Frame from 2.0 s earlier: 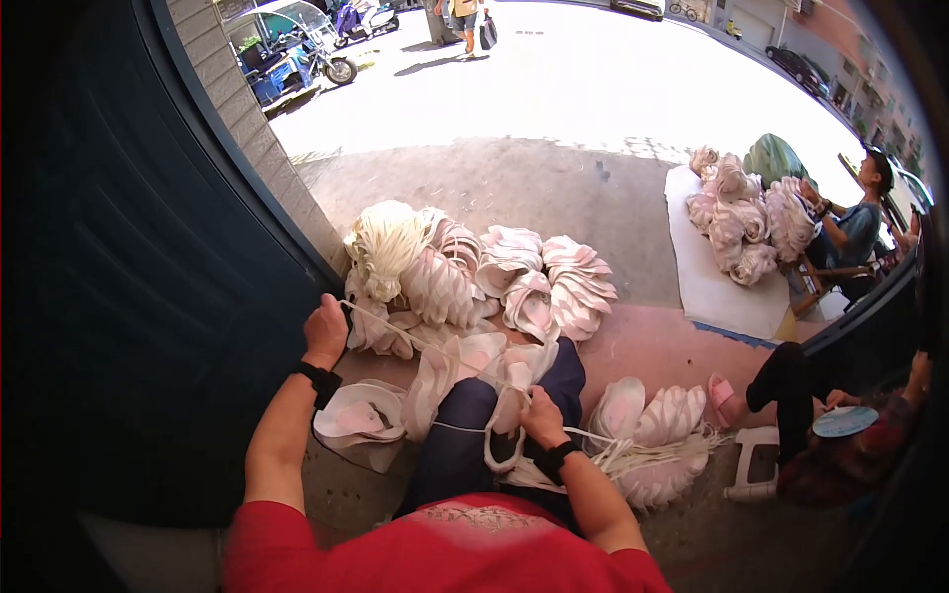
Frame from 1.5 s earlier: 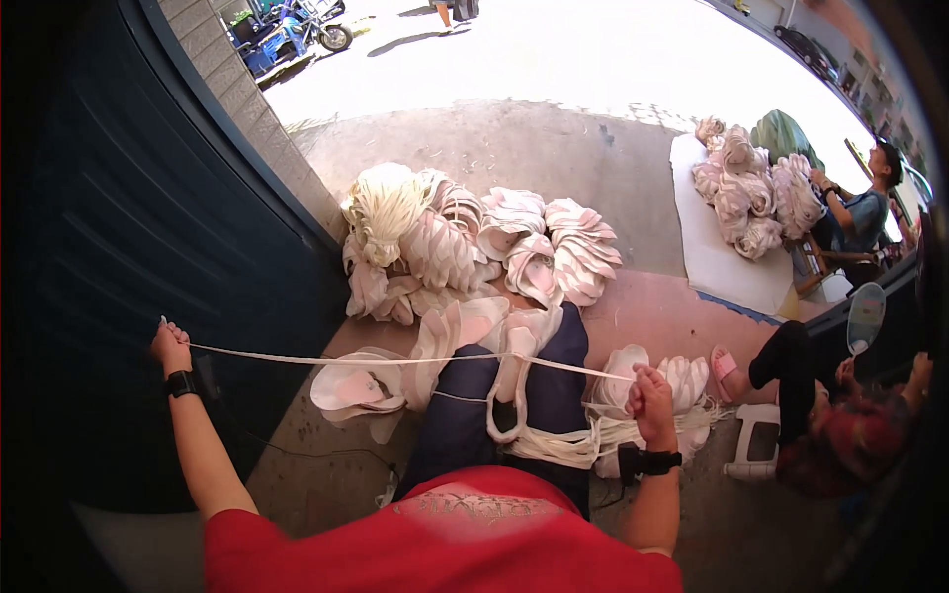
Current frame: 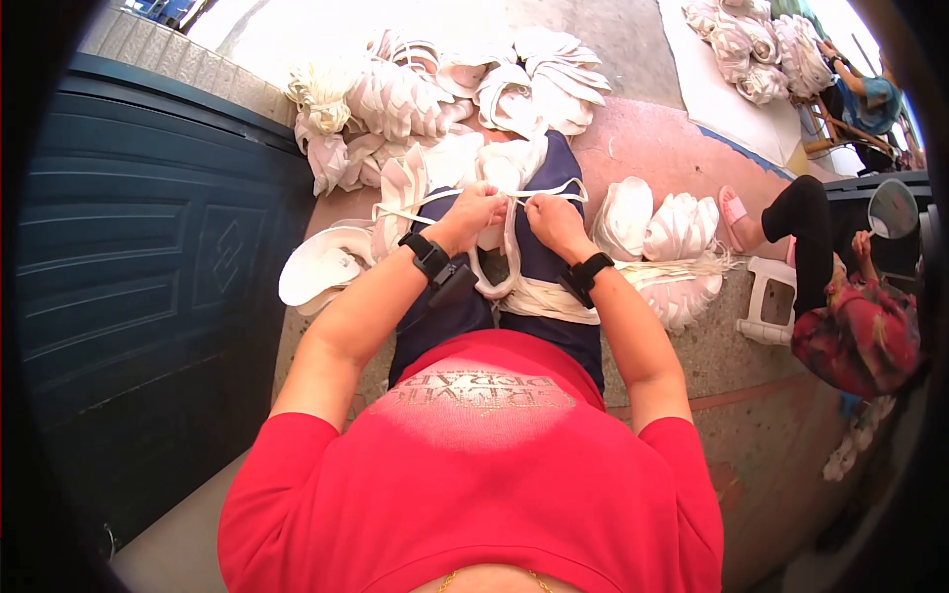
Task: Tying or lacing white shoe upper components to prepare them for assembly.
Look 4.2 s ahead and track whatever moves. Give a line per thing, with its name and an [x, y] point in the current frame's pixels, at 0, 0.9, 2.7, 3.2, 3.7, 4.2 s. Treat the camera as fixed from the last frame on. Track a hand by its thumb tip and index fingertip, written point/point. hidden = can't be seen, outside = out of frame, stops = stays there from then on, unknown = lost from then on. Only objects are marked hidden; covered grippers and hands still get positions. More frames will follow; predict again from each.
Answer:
left hand: [505, 196]/[508, 198] [516, 200]/[515, 204] [509, 207]/[502, 208] [510, 212]/[504, 207] [503, 228]/[506, 203] [488, 213]/[498, 201]
right hand: [530, 204]/[534, 212] [527, 208]/[529, 209] [521, 209]/[525, 211] [519, 208]/[523, 204] [523, 213]/[525, 206] [526, 209]/[520, 198]

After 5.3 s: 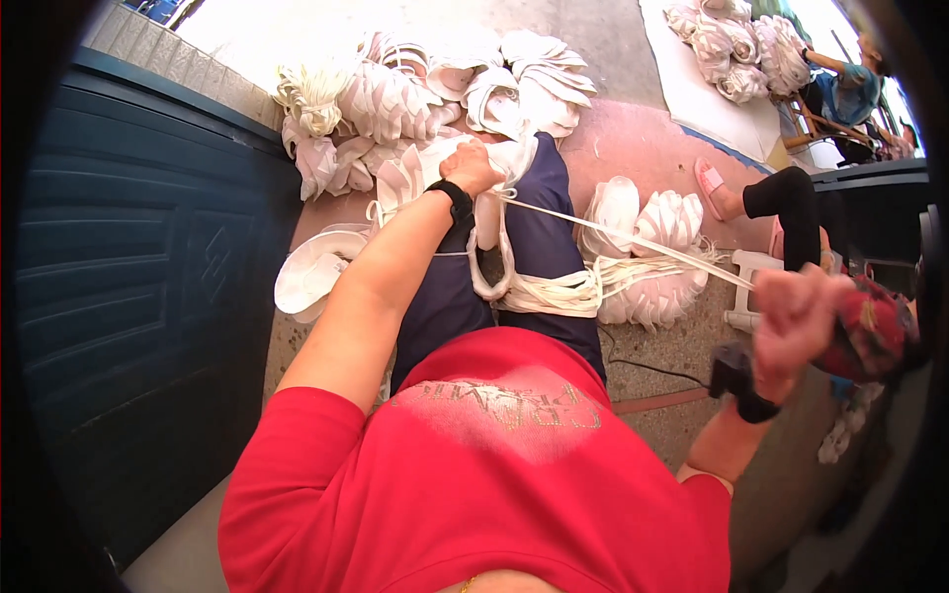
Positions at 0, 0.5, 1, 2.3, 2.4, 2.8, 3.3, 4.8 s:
white flat shoelace: [512, 202] [517, 204] [496, 207] [498, 206] [497, 203] stops
left hand: [506, 177]/[478, 152] [493, 167]/[471, 156] [470, 209]/[468, 197] [487, 210]/[480, 205] stops
right hand: [843, 280]/[802, 316] [899, 421]/[874, 439] [578, 214]/[561, 230] [509, 200]/[502, 207] [503, 204]/[500, 214] [493, 209]/[501, 210] [488, 212]/[495, 211] [496, 210]/[504, 214]

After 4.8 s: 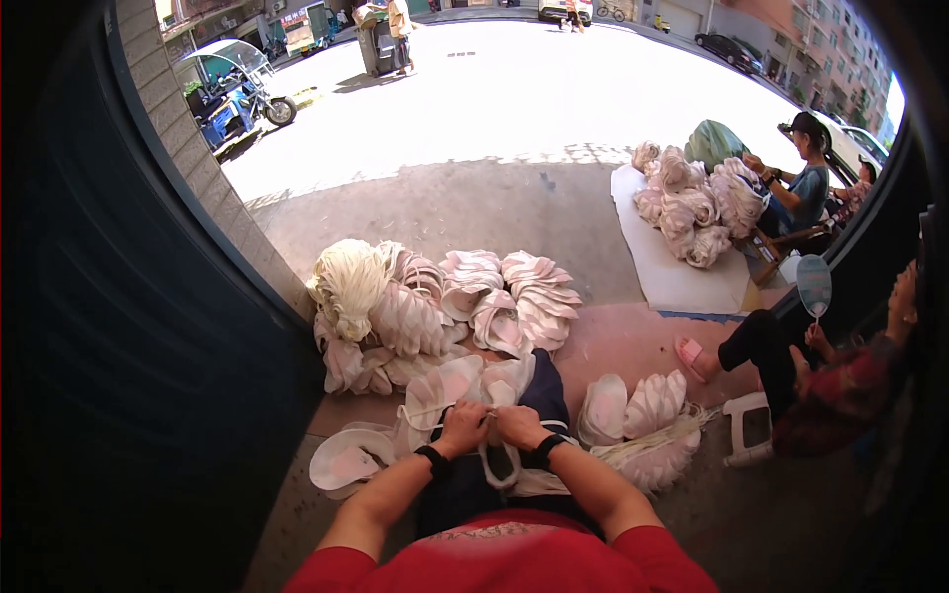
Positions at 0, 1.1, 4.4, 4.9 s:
left hand: [488, 422]/[487, 413] [510, 423]/[513, 428] [491, 408]/[486, 405] [512, 396]/[512, 394]
right hand: [497, 420]/[503, 423] [521, 417]/[510, 417] unknown

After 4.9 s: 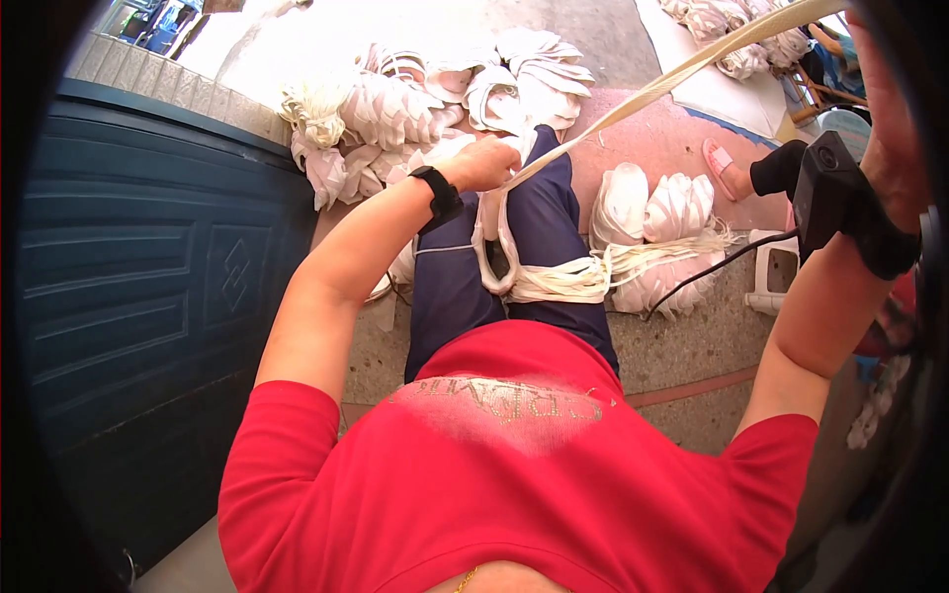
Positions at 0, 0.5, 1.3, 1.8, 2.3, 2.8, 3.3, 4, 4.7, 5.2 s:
white flat shoelace: hidden [526, 196] [509, 176] [498, 185] [506, 184] [499, 191] [501, 188] [503, 212] [488, 205] [468, 195]
left hand: [507, 173]/[507, 170] [515, 193]/[513, 192] [520, 167]/[522, 166] [475, 188]/[472, 193] [488, 184]/[494, 178] [488, 160]/[464, 149] [500, 157]/[491, 160] [493, 161]/[487, 156] [456, 174]/[458, 169] [526, 194]/[532, 183]

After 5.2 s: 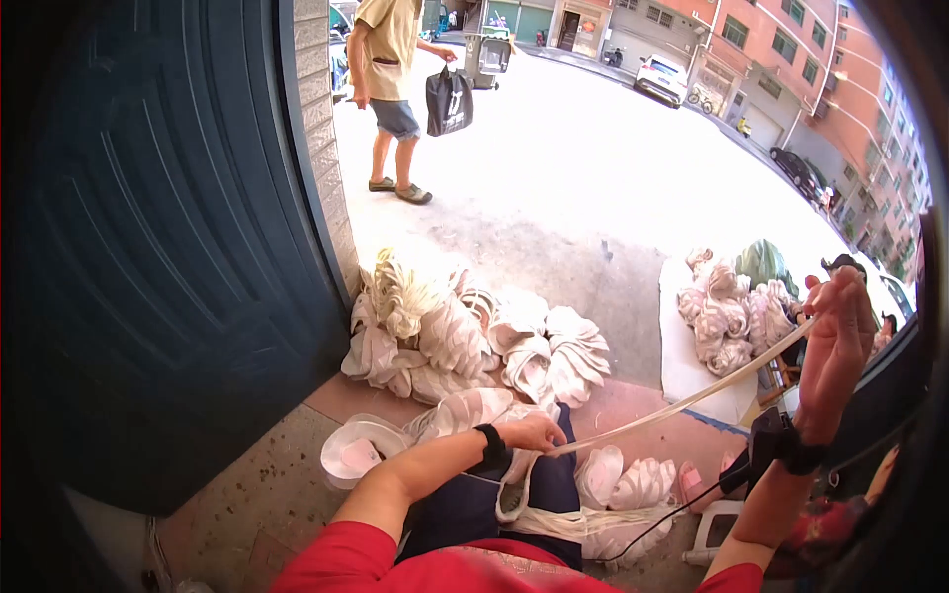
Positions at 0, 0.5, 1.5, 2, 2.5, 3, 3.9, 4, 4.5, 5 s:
white flat shoelace: [560, 449] [531, 442] [525, 438] [528, 443] [523, 441] [520, 441] [530, 442] [529, 442] [533, 439] [537, 432]
left hand: [555, 451]/[559, 444] [424, 302]/[427, 310] [479, 418]/[478, 425] [528, 452]/[529, 458] [522, 451]/[526, 452] [520, 453]/[524, 453] [525, 446]/[521, 441] [523, 444]/[518, 442] [520, 437]/[517, 433] [531, 429]/[528, 429]
right hand: [849, 290]/[835, 269] [822, 315]/[811, 303] [546, 461]/[545, 461] [539, 456]/[537, 456] [532, 453]/[533, 455] [530, 456]/[532, 456] [523, 459]/[532, 459] [517, 463]/[527, 462] stops

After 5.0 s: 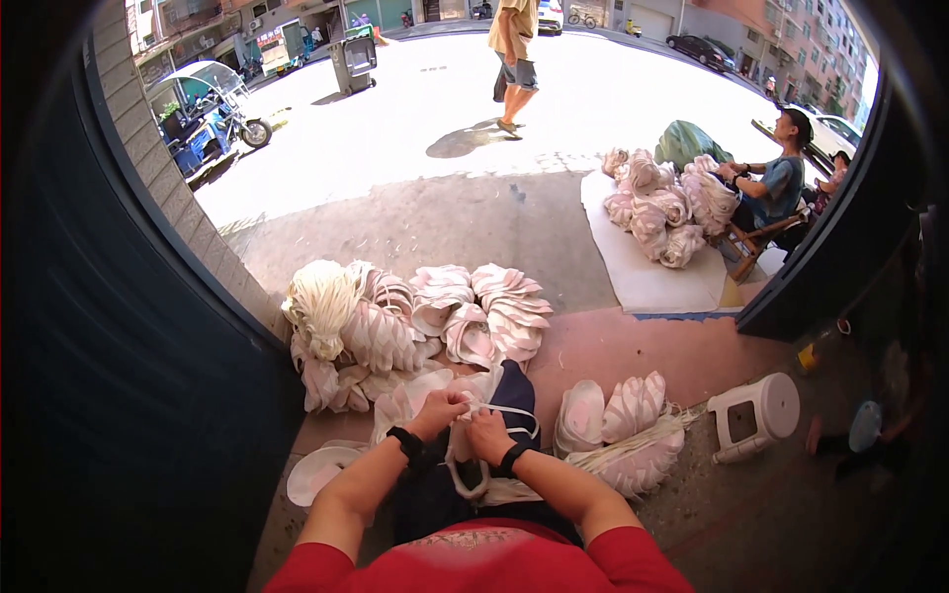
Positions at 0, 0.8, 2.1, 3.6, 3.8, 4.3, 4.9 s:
white flat shoelace: [477, 406] [516, 424] [461, 426] [457, 431] [460, 427] [463, 424] [471, 439]
left hand: [468, 406]/[467, 407] [495, 428]/[496, 425] [446, 430]/[443, 434] [451, 440]/[452, 432] [452, 437]/[451, 433] [455, 438]/[454, 436] [446, 424]/[446, 406]
right hand: [473, 439]/[475, 435] [736, 375]/[726, 378] [464, 444]/[466, 448] [458, 432]/[465, 435] [457, 434]/[464, 437] [458, 431]/[463, 431] [489, 474]/[493, 479]

